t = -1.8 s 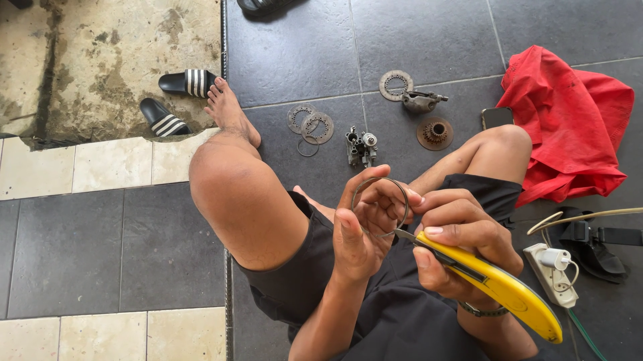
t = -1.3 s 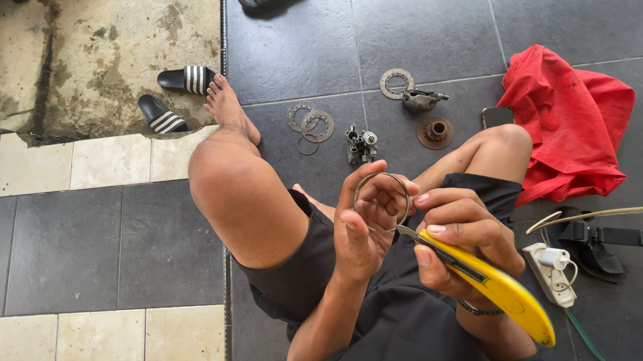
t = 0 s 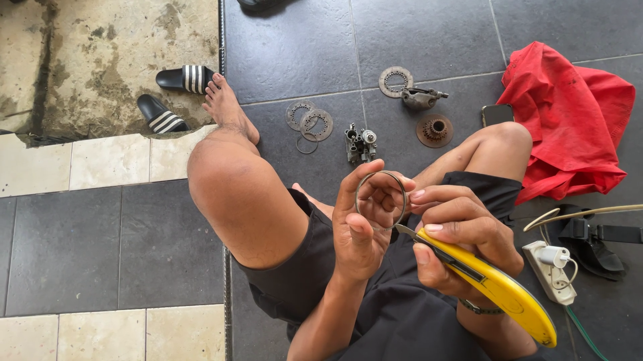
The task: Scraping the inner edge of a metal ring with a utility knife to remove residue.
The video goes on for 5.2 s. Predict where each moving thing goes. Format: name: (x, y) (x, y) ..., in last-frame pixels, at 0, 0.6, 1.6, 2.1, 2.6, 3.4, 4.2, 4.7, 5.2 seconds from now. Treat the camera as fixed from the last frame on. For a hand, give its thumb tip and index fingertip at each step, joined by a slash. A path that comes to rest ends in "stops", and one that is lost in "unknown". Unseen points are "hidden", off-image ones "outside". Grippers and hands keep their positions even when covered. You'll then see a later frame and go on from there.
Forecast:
left hand: (353, 224)/(376, 164) (353, 220)/(375, 164) (366, 233)/(364, 168) (371, 235)/(365, 170) (376, 236)/(367, 172) stops

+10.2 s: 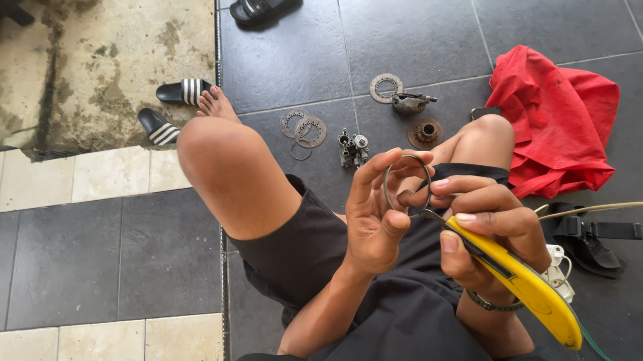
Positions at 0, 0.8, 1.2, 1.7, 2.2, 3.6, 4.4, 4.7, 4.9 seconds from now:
thin metal ring: (407, 183) (381, 189) (373, 189) (374, 189) (372, 194) (370, 198) stops
yellow utility knife: (513, 273) (498, 271) (489, 267) (487, 269) (483, 271) stops
left hand: (406, 222)/(396, 151) (367, 222)/(361, 156) (350, 218)/(352, 157) (358, 219)/(353, 160) (359, 226)/(351, 167) (362, 228)/(351, 174) stops
right hand: (445, 234)/(473, 221) (419, 230)/(446, 219) (416, 230)/(441, 217) (416, 236)/(439, 221) (412, 236)/(435, 223) (409, 241)/(431, 225) stops

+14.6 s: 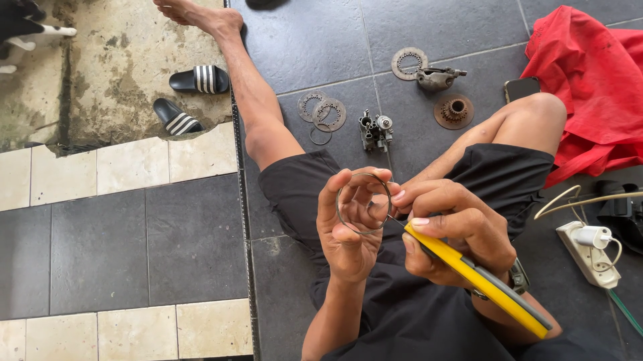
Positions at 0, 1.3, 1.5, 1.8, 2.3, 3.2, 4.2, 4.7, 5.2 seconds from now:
yellow utility knife: (474, 277) (481, 276) (477, 274) (477, 269) (494, 270) (485, 266) (478, 270) stops
left hand: (353, 229)/(346, 171) (346, 230)/(345, 174) (342, 232)/(345, 177) (339, 230)/(342, 176) (358, 236)/(355, 174) (352, 231)/(349, 168) stops
right hand: (402, 234)/(426, 227) (407, 238)/(434, 226) (404, 236)/(429, 224) (404, 234)/(424, 223) (420, 238)/(443, 224) (413, 236)/(434, 216) (406, 238)/(432, 227) stops

